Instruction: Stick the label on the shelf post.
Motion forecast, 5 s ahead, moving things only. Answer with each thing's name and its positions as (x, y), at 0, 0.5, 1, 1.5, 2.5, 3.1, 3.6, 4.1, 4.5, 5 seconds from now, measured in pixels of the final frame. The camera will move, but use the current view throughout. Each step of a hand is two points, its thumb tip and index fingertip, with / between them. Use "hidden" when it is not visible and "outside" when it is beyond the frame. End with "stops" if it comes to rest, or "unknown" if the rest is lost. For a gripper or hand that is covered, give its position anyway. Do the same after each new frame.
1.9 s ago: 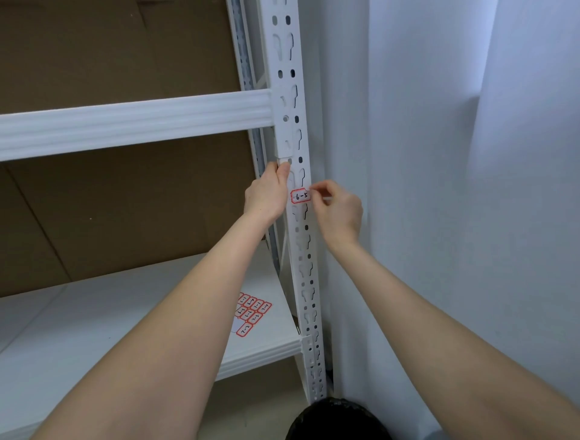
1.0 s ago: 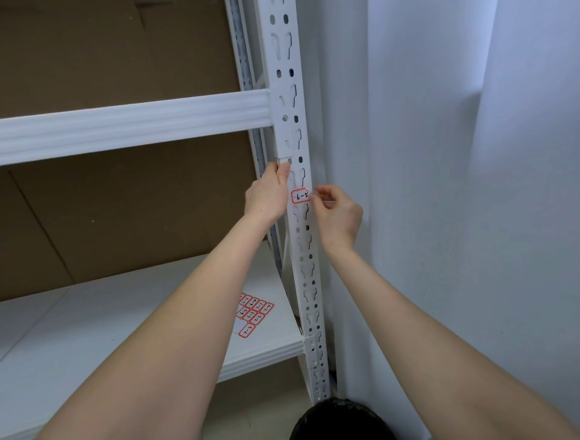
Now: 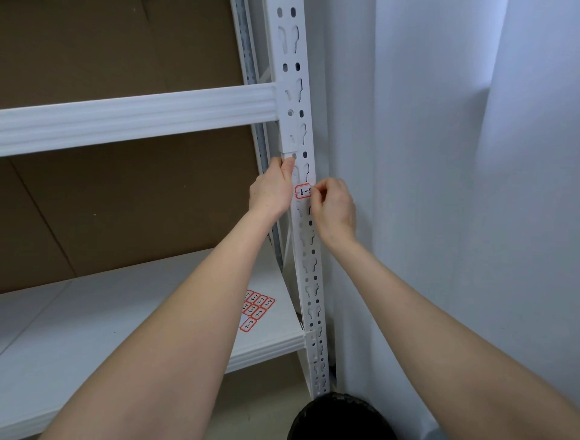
left hand: (288, 155)/(287, 166) (290, 155)/(288, 166) (289, 156)/(288, 166) (288, 156)/(287, 168) (287, 156)/(287, 169) (287, 156)/(287, 169) (287, 155)/(288, 168) (288, 156)/(289, 167) (288, 175)/(289, 180) (318, 319)/(321, 319)
right hand: (318, 188)/(316, 194) (316, 191)/(321, 200) (318, 191)/(316, 196) (316, 185)/(313, 188) (314, 193)/(315, 195) (317, 186)/(315, 191) (315, 187)/(318, 198) (320, 189)/(314, 190) (321, 207)/(317, 203) (331, 325)/(328, 328)

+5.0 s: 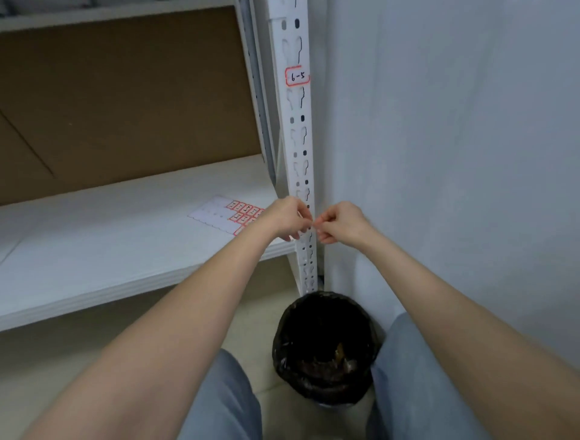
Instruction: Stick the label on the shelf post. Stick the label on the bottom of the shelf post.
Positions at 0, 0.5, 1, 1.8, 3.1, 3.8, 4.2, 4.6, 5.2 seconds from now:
left hand: (307, 221)/(311, 222) (307, 274)/(311, 273) (308, 268)/(311, 266) (308, 266)/(311, 265) (301, 232)/(305, 240) (275, 68)/(260, 55) (277, 32)/(265, 4) stops
right hand: (320, 227)/(317, 228) (332, 291)/(331, 288) (319, 283)/(328, 283) (320, 275)/(322, 275) (309, 229)/(318, 242) (305, 90)/(314, 68) (304, 86)/(303, 64) (299, 79)/(298, 67) (302, 81)/(303, 67)

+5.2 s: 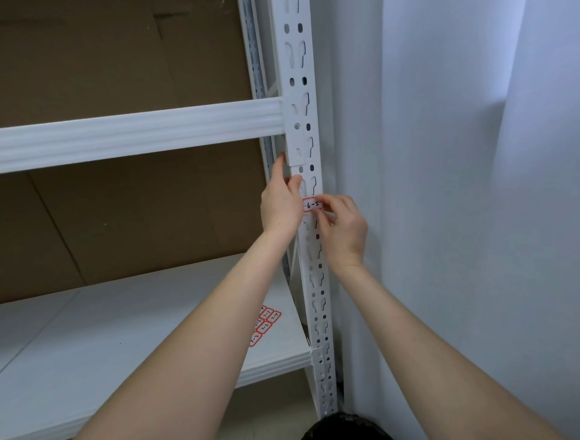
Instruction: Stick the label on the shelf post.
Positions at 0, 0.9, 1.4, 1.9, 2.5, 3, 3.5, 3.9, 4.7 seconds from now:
right hand: (317, 208)/(317, 197) (313, 199)/(313, 200) (319, 202)/(316, 198) (313, 201)/(310, 202) (319, 195)/(321, 200) (319, 197)/(322, 200) (316, 200)/(319, 203) (308, 200)/(317, 197) (311, 200)/(313, 204)

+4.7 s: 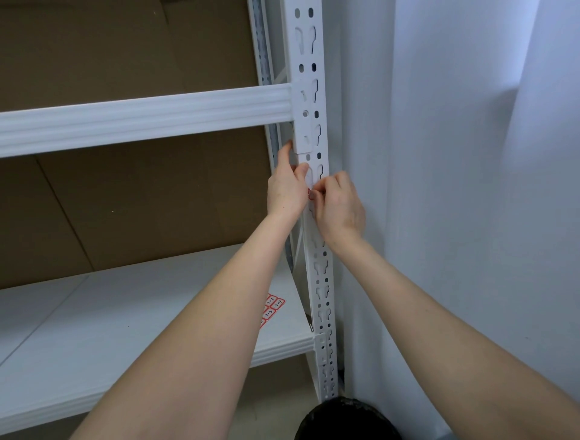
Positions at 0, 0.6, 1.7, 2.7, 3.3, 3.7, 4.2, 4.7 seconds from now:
left hand: (302, 162)/(291, 141) (302, 163)/(291, 141) (302, 163)/(291, 141) (302, 163)/(291, 141) (302, 163)/(291, 141) (302, 163)/(291, 142) (310, 200)/(306, 187) (311, 197)/(312, 196)
right hand: (318, 188)/(319, 192) (325, 195)/(323, 197) (324, 196)/(330, 200) (322, 189)/(323, 195) (320, 204)/(320, 208) (315, 197)/(317, 201) (338, 193)/(340, 201) (336, 197)/(336, 203)

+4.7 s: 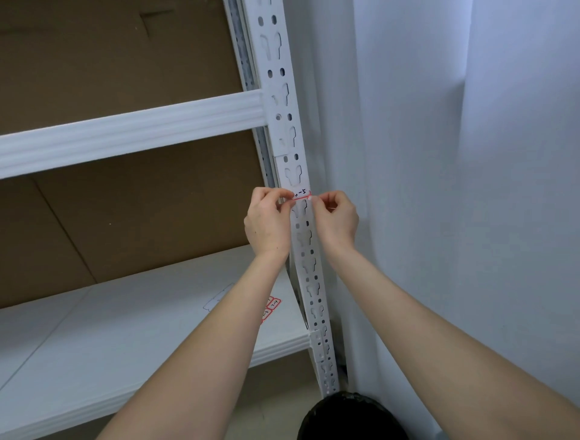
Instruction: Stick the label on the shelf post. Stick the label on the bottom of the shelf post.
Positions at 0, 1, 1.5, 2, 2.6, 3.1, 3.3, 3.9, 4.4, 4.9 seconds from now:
small torn scrap of label paper: (311, 198) (312, 201) (307, 218) (322, 313) (330, 383) (333, 396) (343, 404) (340, 410) hidden hidden
left hand: (292, 197)/(293, 196) (290, 195)/(288, 198) (280, 206)/(284, 210) (319, 317)/(320, 314) (323, 394)/(335, 392) (328, 404)/(334, 399) (319, 407)/(323, 399) (313, 406)/(325, 404) (320, 404)/(328, 403) (313, 339)/(321, 352)
right hand: (317, 196)/(317, 202) (317, 200)/(318, 205) (312, 216)/(310, 222) (325, 314)/(319, 322) (328, 390)/(328, 383) (337, 393)/(335, 397) (345, 394)/(342, 401) (345, 403)/(346, 412) (349, 406)/(346, 406) (328, 342)/(334, 344)

